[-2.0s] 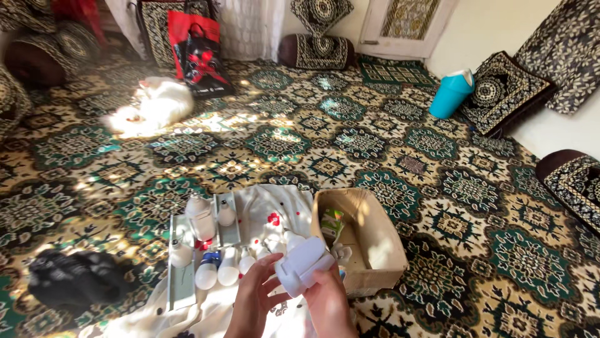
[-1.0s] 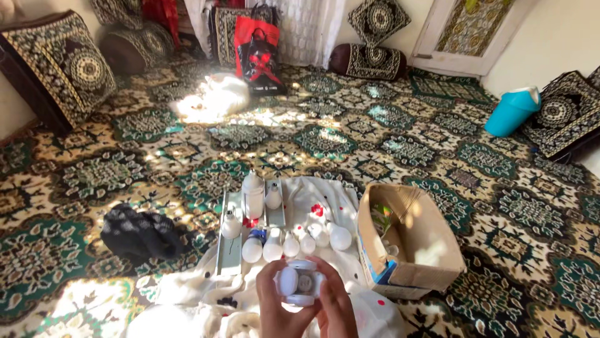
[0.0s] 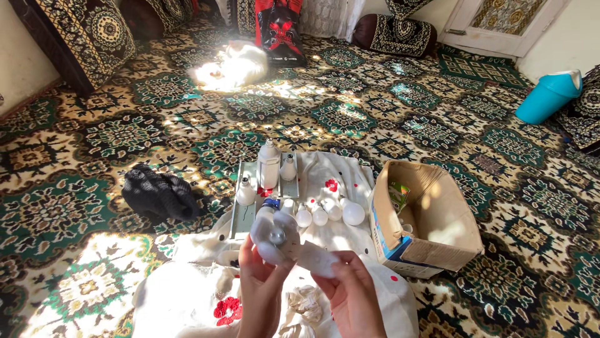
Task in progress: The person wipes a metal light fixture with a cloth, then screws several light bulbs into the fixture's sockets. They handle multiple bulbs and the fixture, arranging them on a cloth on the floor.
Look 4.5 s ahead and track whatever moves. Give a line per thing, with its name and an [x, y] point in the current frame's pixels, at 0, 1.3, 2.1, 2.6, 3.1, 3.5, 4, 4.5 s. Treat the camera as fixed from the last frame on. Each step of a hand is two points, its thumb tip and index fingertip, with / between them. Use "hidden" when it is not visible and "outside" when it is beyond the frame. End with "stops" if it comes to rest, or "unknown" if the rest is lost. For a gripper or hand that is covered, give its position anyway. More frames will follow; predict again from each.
white four-blade folding LED bulb: [278, 238] [283, 234] [287, 250] [266, 249] [295, 260] [254, 245] [271, 250] [309, 270]
off-white wiping rag: [303, 311] [303, 311] [303, 311] [303, 311] [303, 311] [303, 311] [338, 300] [359, 311]
left hand: [289, 262]/[262, 228] [286, 269]/[289, 244] [280, 271]/[290, 256] [266, 263]/[277, 252] [283, 275]/[288, 262] [250, 259]/[257, 252] [271, 268]/[271, 260] [303, 287]/[304, 279]
right hand: [338, 265]/[331, 255] [316, 278]/[319, 266] [349, 262]/[343, 252] [297, 291]/[299, 280] [350, 259]/[338, 256] [288, 298]/[308, 268] [353, 271]/[348, 261] [341, 265]/[337, 263]

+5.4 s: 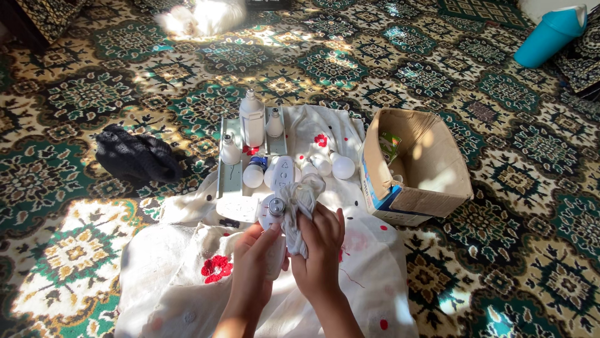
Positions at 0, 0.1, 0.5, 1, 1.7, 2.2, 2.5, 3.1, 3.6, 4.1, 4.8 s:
white four-blade folding LED bulb: [276, 209] [276, 211] [272, 211] [283, 217] [261, 210] [293, 222] [277, 218] [279, 217] [268, 215] [281, 226] [273, 225]
off-white wiping rag: [300, 211] [305, 214] [296, 210] [308, 233] [340, 235] [324, 237] [310, 232] [367, 244] [378, 249] [348, 280] [343, 294]
left hand: [276, 222]/[283, 226] [273, 227]/[280, 229] [270, 227]/[273, 230] [276, 232]/[281, 230] [263, 223]/[274, 219] [285, 232]/[294, 234] [269, 229]/[282, 231] [266, 228]/[279, 232] [258, 224]/[270, 232] [269, 236]/[280, 240] [263, 233]/[274, 237]
right hand: [298, 240]/[303, 212] [310, 234]/[310, 210] [301, 235]/[300, 208] [313, 232]/[316, 209] [349, 224]/[347, 216] [334, 234]/[336, 209] [319, 238]/[317, 216] [361, 225]/[360, 210] [364, 233]/[358, 223] [328, 238]/[323, 223] [326, 237]/[320, 226]

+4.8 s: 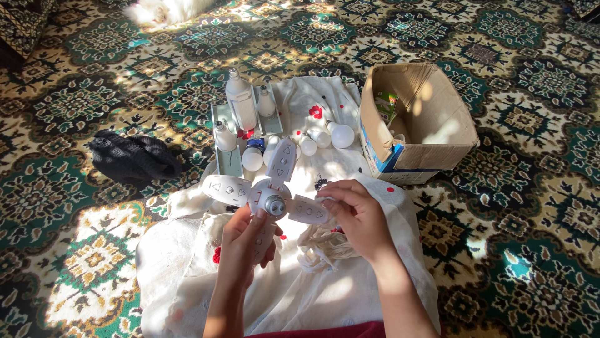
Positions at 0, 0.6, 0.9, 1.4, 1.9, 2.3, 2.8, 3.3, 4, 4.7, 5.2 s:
white four-blade folding LED bulb: [270, 201] [272, 201] [273, 204] [261, 200] [255, 197] [259, 199] [265, 201] [277, 198] [268, 198] [275, 201] [268, 199]
off-white wiping rag: [323, 242] [318, 244] [312, 242] [313, 243] [310, 240] [310, 244] [309, 248] [311, 247] [310, 246] [308, 247] [304, 247]
left hand: [261, 210]/[273, 213] [258, 211]/[268, 218] [261, 215]/[269, 220] [250, 211]/[266, 216] [244, 210]/[261, 216] [249, 212]/[266, 212] [257, 212]/[275, 215] [269, 210]/[279, 212] [262, 207]/[275, 212] [266, 210]/[279, 214] [260, 210]/[271, 210]
right hand: [325, 204]/[317, 195] [317, 206]/[307, 197] [313, 204]/[304, 197] [314, 205]/[306, 196] [310, 201]/[309, 191] [310, 202]/[312, 195] [300, 209]/[300, 203] [309, 202]/[310, 195] stops

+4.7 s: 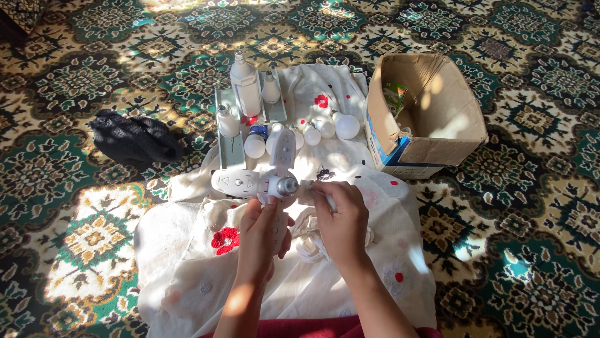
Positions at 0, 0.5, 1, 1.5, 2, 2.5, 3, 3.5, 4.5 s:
white four-blade folding LED bulb: [278, 187] [272, 184] [257, 183] [262, 184] [271, 166] [265, 182] [281, 189] [281, 189] [257, 184]
left hand: [270, 196]/[282, 201] [263, 195]/[275, 196] [246, 196]/[257, 205] [253, 195]/[266, 200] [273, 215]/[275, 178] [266, 197]/[271, 191] [281, 202]/[285, 198] [279, 201]/[281, 198] [257, 196]/[263, 189]
right hand: [313, 194]/[314, 188] [313, 194]/[315, 187] [310, 192]/[311, 187] [320, 188]/[322, 181] [300, 196]/[295, 188] [334, 183]/[338, 179] [309, 192]/[308, 180] [308, 194]/[305, 182] [320, 189]/[324, 181]

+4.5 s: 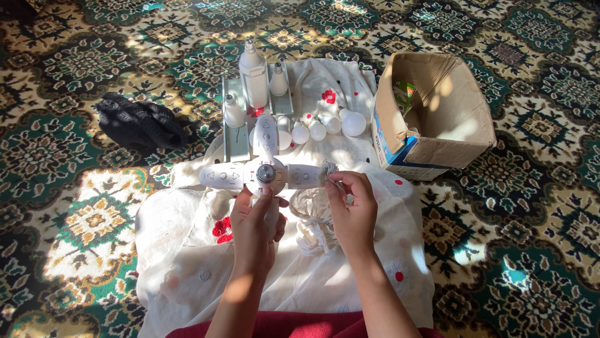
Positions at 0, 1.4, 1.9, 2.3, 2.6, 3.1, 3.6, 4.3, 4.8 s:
white four-blade folding LED bulb: [265, 176] [271, 175] [289, 182] [278, 180] [287, 185] [288, 172] [284, 173] [289, 169] [306, 179]
off-white wiping rag: [315, 222] [309, 233] [316, 232] [312, 239] [317, 232] [313, 225] [311, 217] [311, 212] [320, 224]
left hand: [265, 188]/[271, 182] [273, 188]/[275, 181] [289, 195]/[289, 194] [277, 192]/[283, 189] [279, 197]/[285, 193] [241, 195]/[282, 185] [280, 190]/[286, 186] [284, 188]/[292, 180] [298, 202]/[299, 191]
right hand: [328, 184]/[332, 178] [308, 194]/[306, 187] [320, 189]/[319, 180] [307, 200]/[300, 194] [324, 193]/[325, 174] [307, 199]/[302, 189] [322, 178]/[325, 170] [302, 194]/[308, 190] [332, 184]/[335, 175]

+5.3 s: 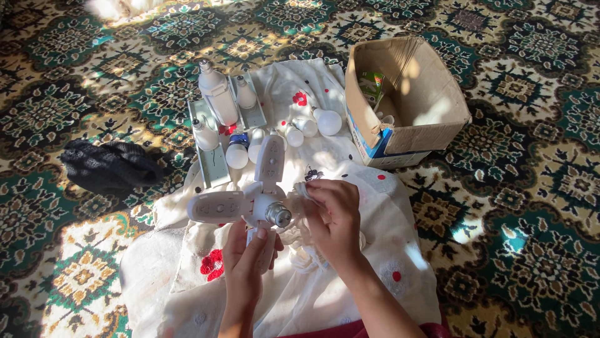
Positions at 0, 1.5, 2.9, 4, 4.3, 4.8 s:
white four-blade folding LED bulb: [267, 207] [248, 201] [251, 202] [253, 195] [213, 205] [218, 201]
off-white wiping rag: [304, 246] [302, 250] [299, 245] [298, 245] [326, 245] [299, 255]
left hand: [261, 231]/[267, 220] [248, 223]/[260, 215] [249, 223]/[260, 212] [286, 235]/[275, 208] [258, 227]/[252, 212] [252, 224]/[248, 220]
right hand: [307, 201]/[309, 193] [285, 215]/[285, 206] [301, 208]/[300, 201] [295, 206]/[288, 198] [265, 239]/[261, 216] [354, 235]/[377, 203]

